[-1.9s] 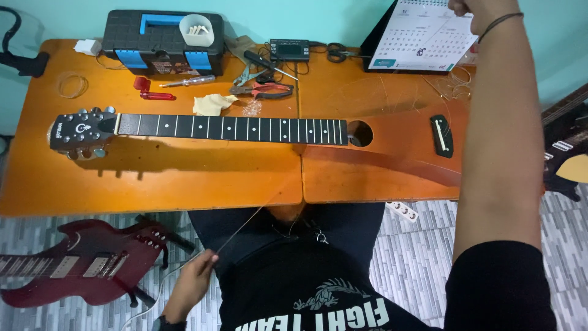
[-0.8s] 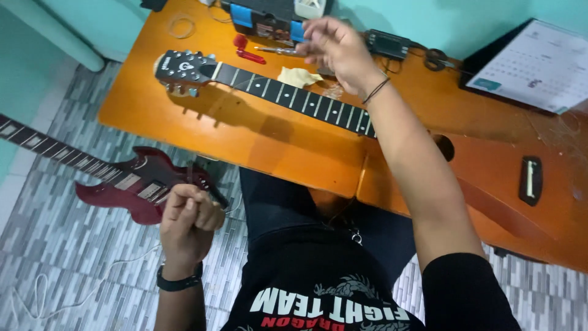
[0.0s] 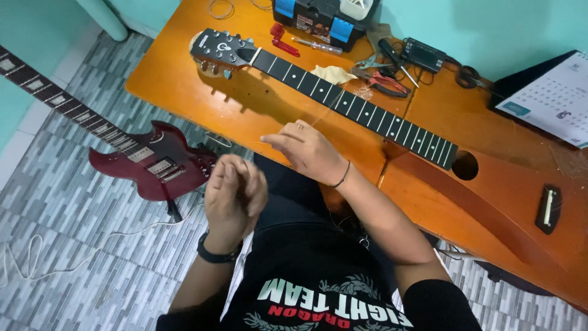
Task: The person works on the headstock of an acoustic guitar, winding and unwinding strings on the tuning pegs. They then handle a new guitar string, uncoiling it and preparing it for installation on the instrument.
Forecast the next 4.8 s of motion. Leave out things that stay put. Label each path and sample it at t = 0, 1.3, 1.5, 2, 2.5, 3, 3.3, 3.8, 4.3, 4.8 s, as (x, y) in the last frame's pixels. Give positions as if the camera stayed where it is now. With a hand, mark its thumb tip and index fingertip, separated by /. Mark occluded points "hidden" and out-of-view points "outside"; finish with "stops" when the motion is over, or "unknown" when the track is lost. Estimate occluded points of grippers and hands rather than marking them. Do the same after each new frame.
bronze guitar string: (308, 124) (284, 164) (290, 162) (294, 169) (299, 173) (299, 147) (296, 146) (301, 148) (302, 153) (288, 153)
left hand: (229, 166)/(245, 171) (277, 178)/(293, 177) (254, 196)/(267, 209) (293, 182)/(299, 183) (278, 164)/(292, 170) (291, 150)/(303, 151) (282, 141)/(292, 140) (285, 148)/(297, 137) (297, 161)/(298, 159) (290, 137)/(289, 160)
right hand: (278, 145)/(261, 143) (289, 173)/(291, 177) (310, 148)/(304, 148) (302, 176)/(302, 175) (302, 159)/(293, 158) (308, 156)/(306, 149) (321, 159)/(312, 161) (316, 147)/(307, 146) (314, 147)/(307, 146) (299, 161)/(291, 162)

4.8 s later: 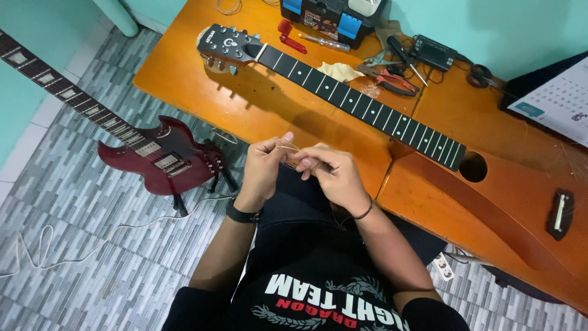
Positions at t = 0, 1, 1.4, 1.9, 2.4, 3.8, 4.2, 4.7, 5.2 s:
bronze guitar string: (292, 150) (309, 163) (298, 155) (308, 155) (305, 166) (288, 144) (294, 140) (298, 141) (286, 144)
left hand: (294, 134)/(293, 157) (294, 181)/(306, 158) (302, 169)/(298, 161) (295, 175)/(303, 161) (307, 185)/(298, 176) (274, 145)/(279, 138) (285, 158)/(285, 143) (277, 152)/(280, 149) (282, 151)/(281, 146)
right hand: (303, 159)/(295, 159) (314, 145)/(308, 142) (307, 153)/(299, 148) (319, 144)/(310, 138) (310, 153)/(303, 150) (290, 145)/(288, 140) (302, 139)/(299, 135) (305, 135)/(304, 131) (295, 150)/(293, 146)

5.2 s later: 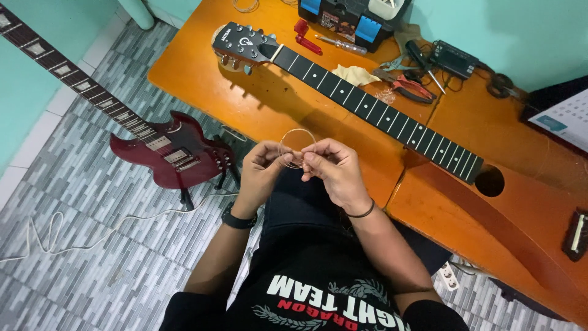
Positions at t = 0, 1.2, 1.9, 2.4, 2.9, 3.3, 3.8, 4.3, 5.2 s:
orange-brown travel acoustic guitar: (418, 136) (418, 136) (418, 136) (418, 136) (418, 136) (418, 136) (418, 136) (407, 127) (419, 145)
bronze guitar string: (298, 147) (301, 144) (293, 155) (288, 156) (250, 82) outside (235, 14) (242, 14) (242, 14)
left hand: (293, 154)/(292, 149) (293, 158)/(295, 154) (284, 154)/(290, 146) (285, 146)/(286, 146) (235, 89)/(231, 86) outside/(219, 5) (219, 2)/(222, 5) (221, 13)/(232, 14) (182, 71)/(179, 57)
right hand: (306, 154)/(304, 150) (306, 147)/(304, 144) (301, 151)/(296, 145) (288, 158)/(290, 156) (258, 88)/(263, 76) outside outside (280, 76)/(288, 40) (323, 115)/(338, 80)

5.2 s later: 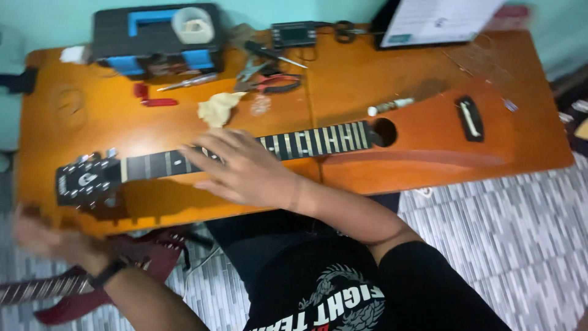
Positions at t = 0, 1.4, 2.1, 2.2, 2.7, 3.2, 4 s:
orange-brown travel acoustic guitar: (301, 144) (321, 139) (306, 141) stops
thin guitar string: hidden (451, 76) (472, 76) (467, 80) (426, 97) (355, 132) (340, 130)
left hand: (43, 221)/(28, 210) (436, 133)/(424, 144) (476, 113)/(472, 94) (467, 108)/(468, 100) (339, 167)/(344, 166) (173, 254)/(178, 248) (146, 247)/(152, 241)
right hand: (197, 183)/(183, 149) (491, 103)/(493, 106) (474, 92)/(472, 88) (477, 81)/(473, 81) outside/(537, 0) outside outside

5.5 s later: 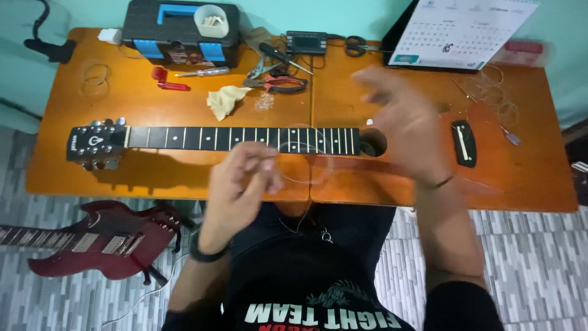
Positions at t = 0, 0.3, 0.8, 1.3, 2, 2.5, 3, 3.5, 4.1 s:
thin guitar string: (303, 156) (298, 168) (277, 158) (263, 191) (284, 201) (257, 195) (288, 211) (260, 204) (284, 223)
left hand: (263, 163)/(274, 157) (269, 168)/(277, 167) (245, 165)/(251, 178) (252, 187)/(254, 191) (267, 199)/(276, 205) (189, 205)/(198, 209) (283, 220)/(288, 225) (226, 217)/(233, 219) (258, 245)/(269, 254)
right hand: (371, 120)/(378, 63) (304, 149)/(295, 154) (295, 153)/(286, 142) (281, 200)/(283, 197) (301, 191)/(295, 194) (301, 201)/(290, 207) (324, 239)/(317, 241) (292, 214)/(281, 211) (330, 186)/(317, 185)

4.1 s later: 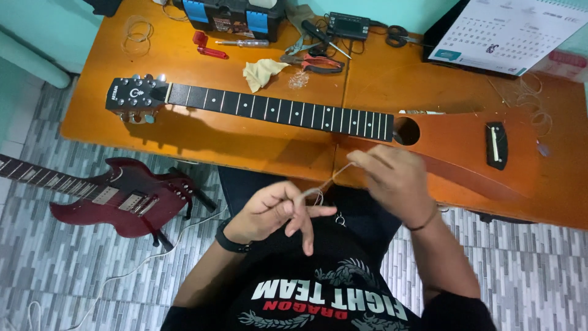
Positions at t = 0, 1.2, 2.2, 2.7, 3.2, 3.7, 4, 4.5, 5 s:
thin guitar string: (317, 191) (332, 187) (336, 178) (336, 187) (336, 174) (331, 185) (330, 182) (327, 172) (331, 172)
left hand: (295, 204)/(304, 214) (314, 183)/(327, 192) (322, 177)/(331, 164) (327, 187)/(328, 195) (328, 178)/(337, 170) (334, 202)/(331, 193) (329, 199)/(336, 195) (328, 173)/(323, 171) (322, 179)/(327, 174)
right hand: (363, 165)/(350, 161) (330, 172)/(326, 174) (336, 159)/(332, 159) (349, 186)/(339, 180) (346, 165)/(339, 163) (343, 166)/(336, 165) (343, 166)/(337, 164) (346, 162)/(338, 163) (351, 154)/(343, 154)

